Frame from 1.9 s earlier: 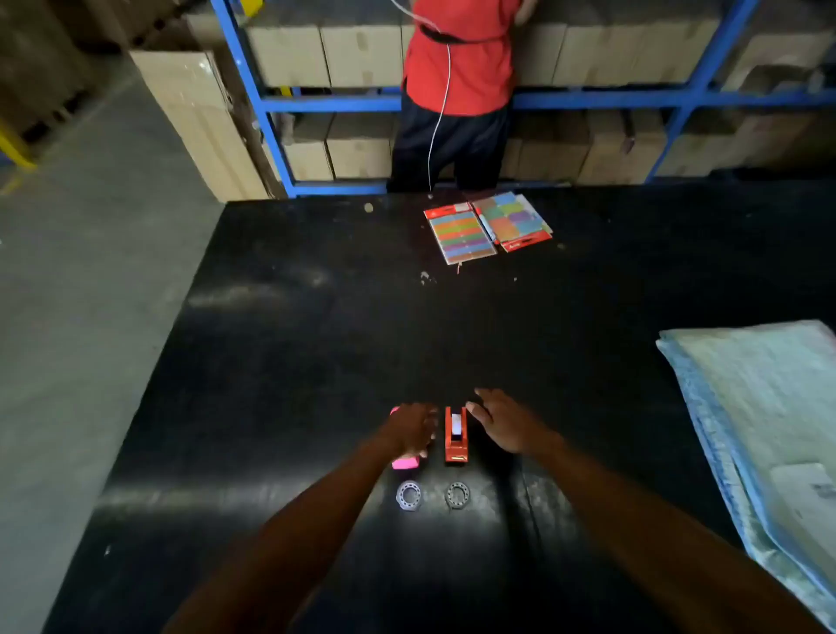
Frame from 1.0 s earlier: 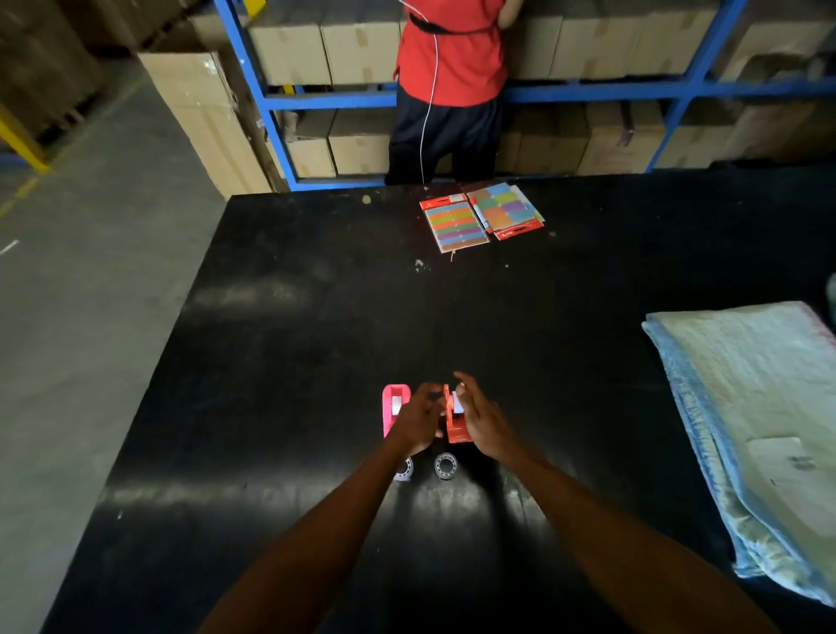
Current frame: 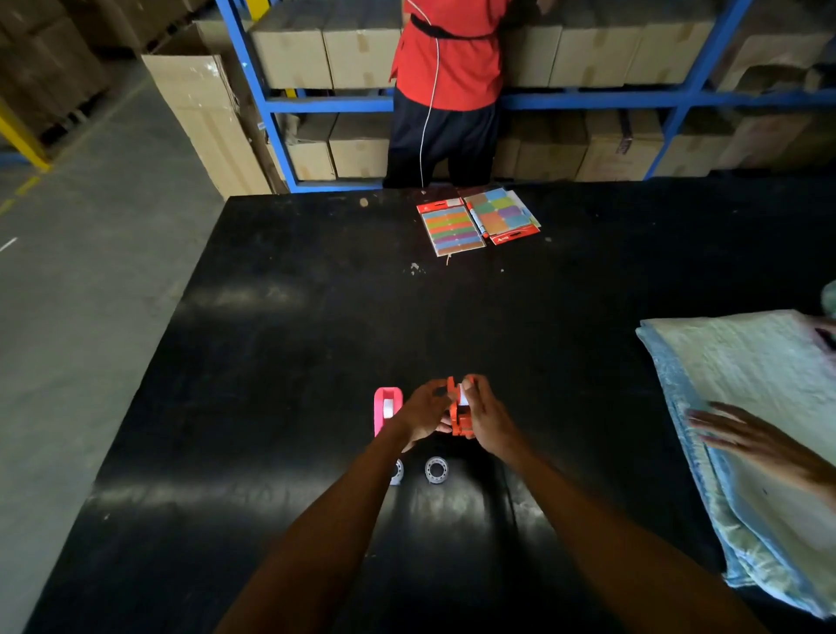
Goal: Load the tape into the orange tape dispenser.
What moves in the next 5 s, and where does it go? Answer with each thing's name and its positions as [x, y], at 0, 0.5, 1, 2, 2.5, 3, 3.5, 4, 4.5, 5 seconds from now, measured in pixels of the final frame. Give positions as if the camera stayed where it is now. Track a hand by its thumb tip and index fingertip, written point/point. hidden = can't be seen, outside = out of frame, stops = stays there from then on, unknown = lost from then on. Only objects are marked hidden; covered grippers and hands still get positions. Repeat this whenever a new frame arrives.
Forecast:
orange tape dispenser main body: [464, 412] [481, 418] [490, 426] [498, 444] [536, 448] [519, 455] [506, 477] [479, 485] [479, 474] [475, 455]
orange tape dispenser side cover: [452, 405] [434, 414] stops
small white tape roll: [464, 395] [478, 399] [487, 411] [472, 426] [480, 471] stops
small clear tape roll: [436, 471] [436, 471] [436, 471] [436, 471] [436, 471] [440, 473] [443, 476] [453, 469] [460, 453] [468, 438]
left hand: [458, 392]/[461, 393] [441, 413]/[423, 399] [447, 412]/[424, 395] [472, 435]/[475, 427] [489, 476]/[476, 469] [471, 479]/[453, 456] [452, 492]/[440, 473] [470, 489]/[461, 460] [462, 464]/[464, 454] [463, 430]/[465, 430]
right hand: [466, 381]/[460, 390] [483, 386]/[475, 390] [496, 398]/[485, 391] [505, 416]/[492, 405] [543, 420]/[530, 409] [523, 432]/[513, 424] [508, 453]/[497, 441] [473, 456]/[462, 446] [474, 444]/[460, 439] [478, 429]/[464, 430]

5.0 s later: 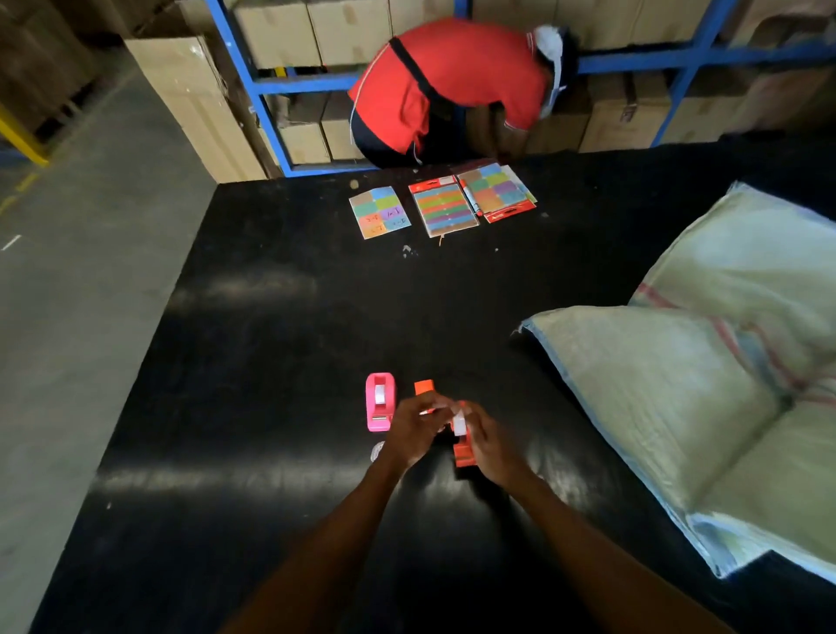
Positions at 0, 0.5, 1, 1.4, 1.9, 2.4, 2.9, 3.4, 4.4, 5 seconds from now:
orange tape dispenser main body: [464, 439] [482, 417] [478, 404] [466, 408] [456, 409] [444, 407] [434, 402] [425, 400] [415, 398] [434, 413]
orange tape dispenser side cover: [425, 392] [430, 393] [460, 397] [453, 403] [442, 404] [432, 402] [420, 395] [411, 394] [402, 394] [422, 411]
small clear tape roll: [458, 422] [478, 398] [478, 388] [464, 390] [454, 388] [443, 386] [431, 382] [422, 381] [409, 378] [435, 397]
left hand: [452, 414]/[455, 414] [436, 396]/[419, 381] [464, 390]/[459, 381] [458, 397]/[451, 384] [445, 395]/[440, 386] [428, 384]/[461, 392] [417, 378]/[445, 390] [408, 378]/[434, 388] [401, 387]/[421, 393] [418, 402]/[444, 417]
right hand: [467, 413]/[454, 413] [488, 389]/[475, 387] [487, 374]/[472, 378] [471, 374]/[458, 371] [457, 375]/[444, 376] [456, 373]/[448, 361] [428, 384]/[426, 368] [430, 386]/[427, 383] [442, 404]/[439, 403] [446, 412]/[442, 403]

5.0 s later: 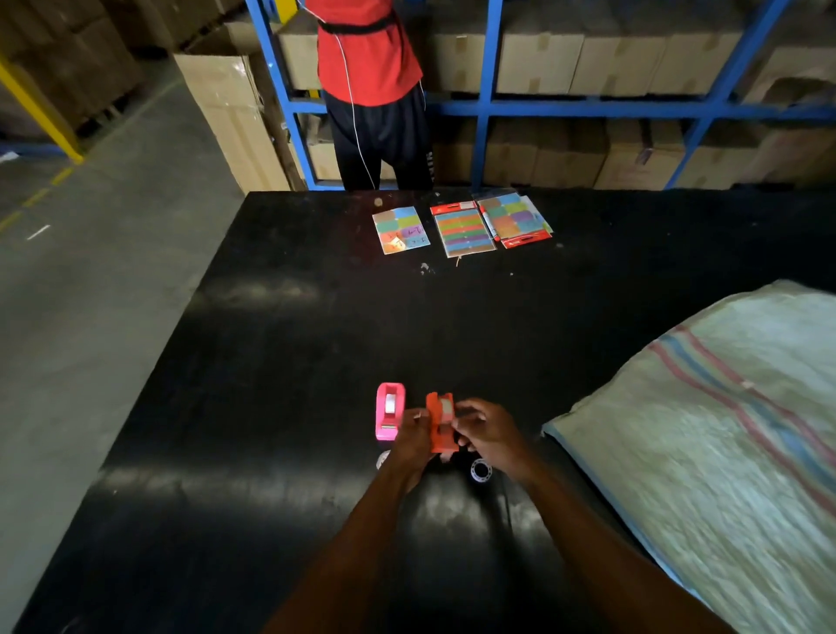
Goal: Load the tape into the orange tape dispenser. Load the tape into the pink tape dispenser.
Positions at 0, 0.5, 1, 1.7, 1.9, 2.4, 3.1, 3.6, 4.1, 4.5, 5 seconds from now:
orange tape dispenser main body: [444, 425] [447, 417] [448, 415] [450, 413] [449, 405] stops
orange tape dispenser side cover: [432, 422] [437, 416] [440, 414] [441, 412] [443, 400] stops
small white tape roll: [389, 404] [389, 404] [389, 404] [389, 404] [389, 404] [389, 404] [391, 402] [393, 402] [382, 415] [372, 429] [397, 441]
left hand: [429, 413]/[453, 430] [430, 414]/[449, 418] [438, 420]/[457, 412] [446, 423]/[452, 415] [427, 425]/[434, 416] [352, 435]/[352, 404] [386, 434]/[379, 379] [388, 436]/[379, 379] [372, 417]/[380, 417] [358, 431]/[370, 430] [363, 434]/[367, 436]
right hand: [456, 425]/[453, 416] [453, 412]/[454, 394] [455, 409]/[452, 396] [468, 404]/[462, 403] [467, 402]/[461, 403] [413, 416]/[409, 410] [391, 414]/[386, 392] [391, 414]/[393, 400] [381, 422]/[384, 418] [362, 447]/[371, 427] [385, 456]/[390, 440]

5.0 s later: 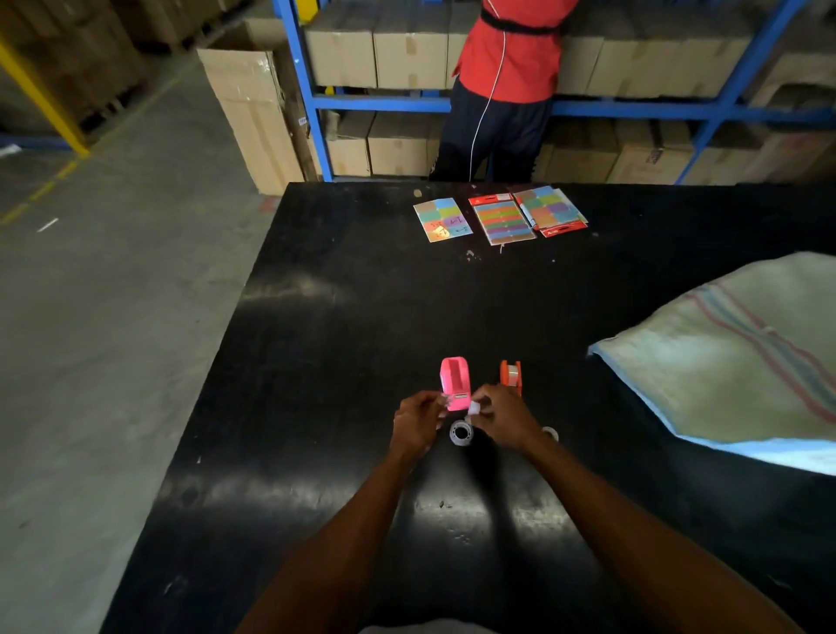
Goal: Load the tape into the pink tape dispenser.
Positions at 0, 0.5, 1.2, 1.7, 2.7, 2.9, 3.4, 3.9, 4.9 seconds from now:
small white tape roll: [474, 409] [486, 443] stops
small clear tape roll: [461, 433] [461, 433] [453, 404] [445, 407] [461, 373] stops
left hand: [448, 400]/[450, 403] [435, 409]/[445, 407] [439, 408]/[445, 405] [435, 411]/[443, 408] [446, 390]/[433, 370] [453, 384]/[439, 358] [457, 383]/[450, 362] [448, 389]/[447, 363] [449, 385]/[447, 361]
right hand: [468, 421]/[471, 407] [468, 450]/[479, 415] [453, 421]/[455, 393] [446, 424]/[442, 392] [466, 384]/[460, 364] [461, 381]/[457, 360] [461, 384]/[458, 368] [459, 382]/[456, 367] [461, 364]/[460, 370]

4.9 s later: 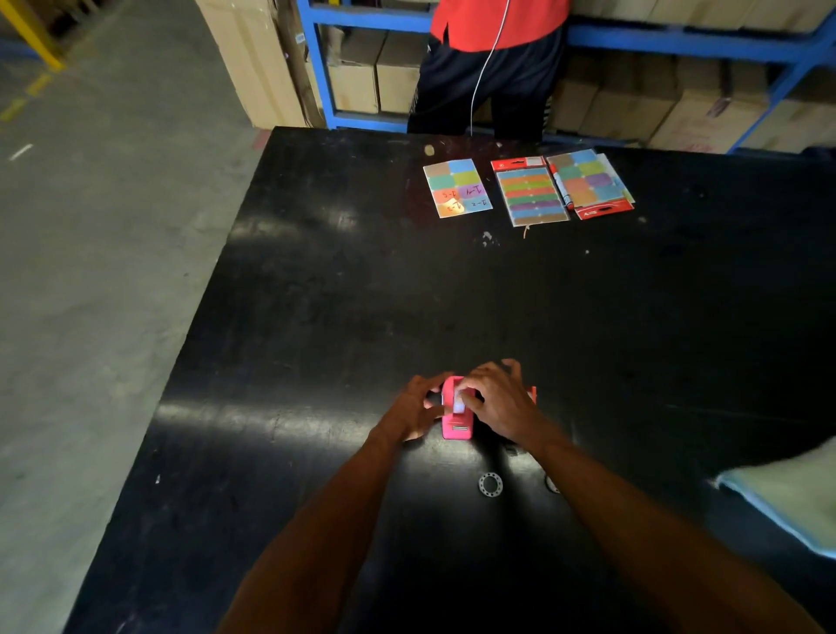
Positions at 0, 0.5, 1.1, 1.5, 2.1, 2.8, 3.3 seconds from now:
small white tape roll: [554, 482] [554, 482] [554, 482] [554, 482] [554, 482] [550, 500] [429, 461]
small white tape roll: [490, 484] [490, 484] hidden hidden [489, 487] [491, 500] [379, 444]
left hand: [449, 412]/[449, 379] [449, 413]/[451, 381] [445, 412]/[450, 380] [448, 414]/[451, 378] [433, 433]/[428, 401] [491, 512]/[501, 496] [383, 455]/[382, 422]
right hand: [465, 391]/[463, 396] [461, 429]/[464, 432] [459, 443]/[459, 439] [464, 464]/[462, 451] [495, 483]/[488, 479] [552, 510]/[549, 493] [426, 471]/[421, 456]

